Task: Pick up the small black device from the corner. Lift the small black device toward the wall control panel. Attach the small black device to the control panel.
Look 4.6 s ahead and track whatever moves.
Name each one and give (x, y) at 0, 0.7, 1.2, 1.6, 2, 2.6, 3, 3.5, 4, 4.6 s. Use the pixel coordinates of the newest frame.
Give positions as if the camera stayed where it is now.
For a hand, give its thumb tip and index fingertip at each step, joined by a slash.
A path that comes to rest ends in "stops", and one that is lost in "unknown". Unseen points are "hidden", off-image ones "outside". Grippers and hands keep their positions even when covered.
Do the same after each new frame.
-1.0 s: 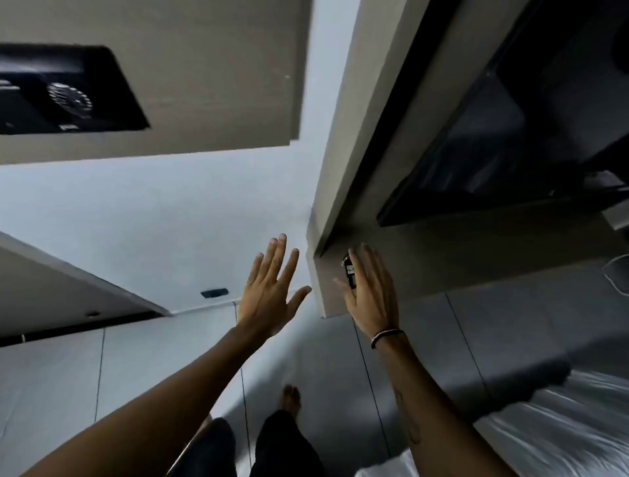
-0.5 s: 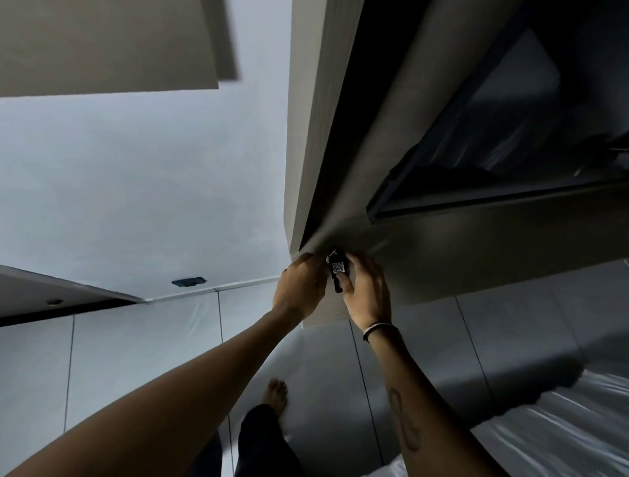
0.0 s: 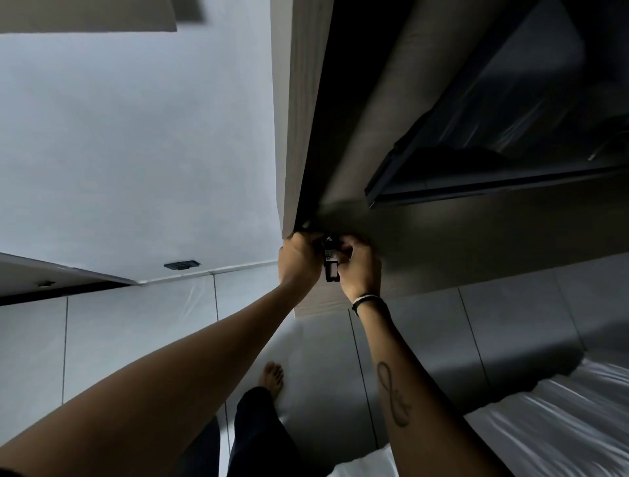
black key fob with white label and key ring: (331, 259) (296, 275) (136, 276) outside hidden hidden hidden hidden hidden hidden
left hand: (312, 246)/(321, 236) (281, 266)/(288, 262) (114, 269)/(123, 257) outside unknown
right hand: (340, 256)/(337, 242) (300, 265)/(302, 259) (132, 268)/(146, 261) outside unknown

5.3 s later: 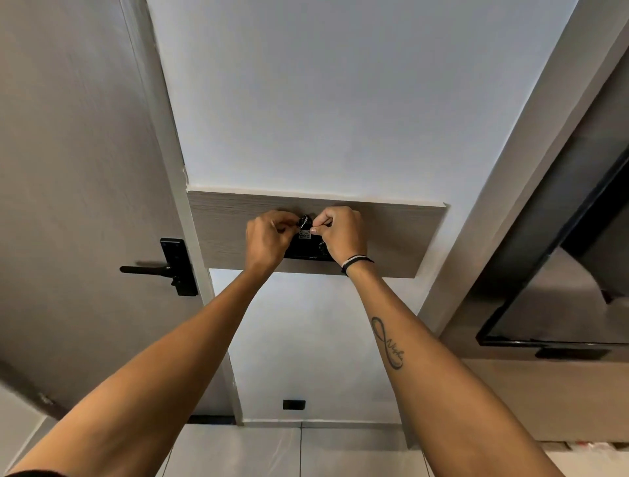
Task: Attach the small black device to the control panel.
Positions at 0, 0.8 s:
left hand: (293, 229)/(295, 220) (280, 233)/(281, 223)
right hand: (314, 232)/(315, 230) (331, 231)/(332, 237)

